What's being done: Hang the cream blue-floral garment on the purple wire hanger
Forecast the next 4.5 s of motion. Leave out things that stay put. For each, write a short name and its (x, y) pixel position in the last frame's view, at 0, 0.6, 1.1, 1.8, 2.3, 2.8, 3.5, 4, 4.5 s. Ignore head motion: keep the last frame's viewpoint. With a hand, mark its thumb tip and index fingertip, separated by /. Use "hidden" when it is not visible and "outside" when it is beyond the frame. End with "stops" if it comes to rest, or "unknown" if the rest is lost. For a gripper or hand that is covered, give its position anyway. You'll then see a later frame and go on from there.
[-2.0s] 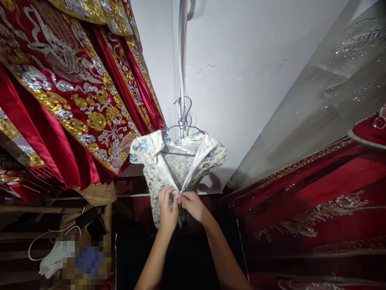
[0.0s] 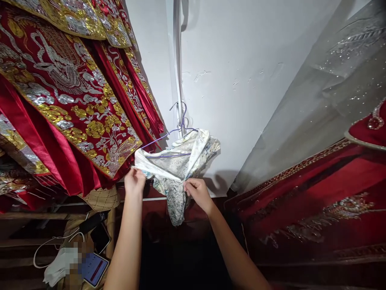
cream blue-floral garment: (178, 171) (186, 212) (171, 212) (178, 205) (174, 201) (182, 194) (187, 190) (201, 181) (193, 184)
purple wire hanger: (175, 142) (175, 142) (175, 142) (175, 142) (175, 142) (175, 142) (202, 149) (193, 142) (187, 141)
left hand: (133, 161)/(139, 166) (175, 189)/(178, 192) (166, 187)/(164, 173) (150, 209)/(141, 214) (144, 198)/(142, 203) (150, 167)/(149, 173) (156, 150)/(161, 146) (151, 145)/(153, 140) (156, 142)/(158, 139)
right hand: (185, 183)/(186, 192) (187, 172)/(186, 164) unknown

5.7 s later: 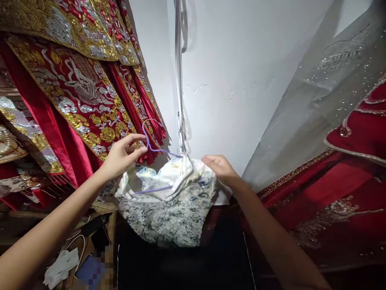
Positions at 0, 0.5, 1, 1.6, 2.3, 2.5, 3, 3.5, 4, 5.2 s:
cream blue-floral garment: (168, 200) (178, 179) (188, 178) (170, 178) (186, 174) (190, 176) (185, 175) (182, 173) (181, 175) (183, 218)
purple wire hanger: (158, 168) (174, 135) (178, 147) (181, 137) stops
left hand: (148, 149)/(147, 139) (164, 160)/(146, 148) (163, 171)/(163, 176) (169, 188)/(170, 191) (181, 200)/(180, 205) (182, 200)/(181, 205) (179, 175)/(180, 166) (180, 156)/(183, 155) (146, 181)/(148, 176) (182, 196)/(185, 203)
right hand: (201, 158)/(202, 169) (224, 135)/(221, 143) (212, 169)/(226, 157) (181, 191)/(180, 199) (177, 196)/(177, 206) (180, 164)/(179, 171) (185, 153)/(183, 159) (187, 167)/(186, 173) (185, 196)/(183, 203) (191, 189)/(180, 201)

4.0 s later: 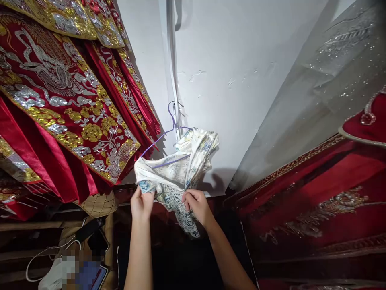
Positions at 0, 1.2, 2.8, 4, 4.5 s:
cream blue-floral garment: (180, 173) (185, 220) (179, 186) (186, 181) (187, 172)
purple wire hanger: (173, 145) (173, 145) (186, 142) (175, 133) (171, 121)
left hand: (141, 181)/(143, 177) (182, 197)/(185, 204) (146, 152)/(150, 149) (143, 143)/(140, 148) (154, 129)/(154, 125)
right hand: (185, 195)/(183, 203) (191, 188)/(179, 200) unknown

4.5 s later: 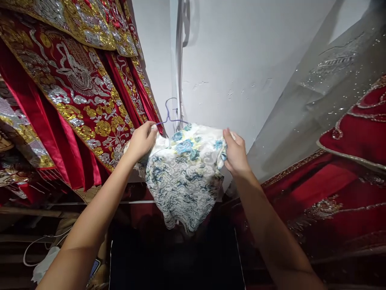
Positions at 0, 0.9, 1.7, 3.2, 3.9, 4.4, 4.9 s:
cream blue-floral garment: (183, 171) (154, 217) (182, 170) (173, 175) (183, 174) (184, 176) (178, 173)
purple wire hanger: (173, 124) (165, 184) (178, 131) (180, 138) stops
left hand: (157, 130)/(158, 126) (191, 166)/(188, 177) (164, 158)/(144, 144) (179, 201)/(176, 193) (183, 200)/(182, 205) (180, 151)/(182, 153) (140, 169)/(141, 177)
right hand: (224, 128)/(220, 136) (200, 171)/(200, 172) (220, 138)/(215, 144) (177, 193)/(179, 204) (182, 139)/(180, 145) (183, 156)/(181, 163) (177, 187)/(177, 194)

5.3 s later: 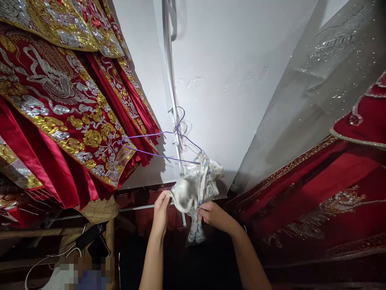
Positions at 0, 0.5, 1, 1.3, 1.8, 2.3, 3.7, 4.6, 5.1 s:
cream blue-floral garment: (195, 192) (185, 219) (183, 198) (176, 209) (180, 206) (188, 190) (190, 183) (161, 243) (174, 189)
purple wire hanger: (169, 147) (169, 147) (169, 147) (169, 147) (169, 147) (169, 147) (181, 140) (165, 186) (156, 152)
left hand: (170, 195)/(174, 195) (181, 203)/(180, 184) (168, 208)/(169, 204) (163, 211)/(164, 203) (159, 214)/(157, 221) (148, 165)/(152, 165) (145, 156)/(143, 155) (176, 182)/(182, 185) (140, 144)/(137, 133)
right hand: (195, 207)/(200, 219) (183, 208)/(180, 205) (185, 159)/(182, 150) (185, 163)/(182, 164) (195, 165)/(194, 169) (207, 169)/(210, 174) (232, 150)/(220, 149) (195, 229)/(184, 197) (213, 135)/(208, 142)

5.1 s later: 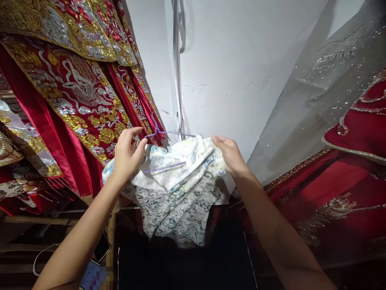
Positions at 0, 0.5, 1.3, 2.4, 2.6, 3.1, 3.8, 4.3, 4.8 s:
cream blue-floral garment: (175, 185) (182, 184) (173, 177) (185, 173) (184, 173) (180, 178) (180, 180) (193, 203) (186, 203)
purple wire hanger: (160, 151) (178, 148) stops
right hand: (213, 138)/(209, 145) (226, 151)/(220, 154) (177, 191)/(175, 201) (180, 187)/(178, 194) (183, 148)/(181, 153) (179, 151)/(177, 157) (183, 195)/(183, 203) (189, 188)/(184, 192) (191, 166)/(192, 166)

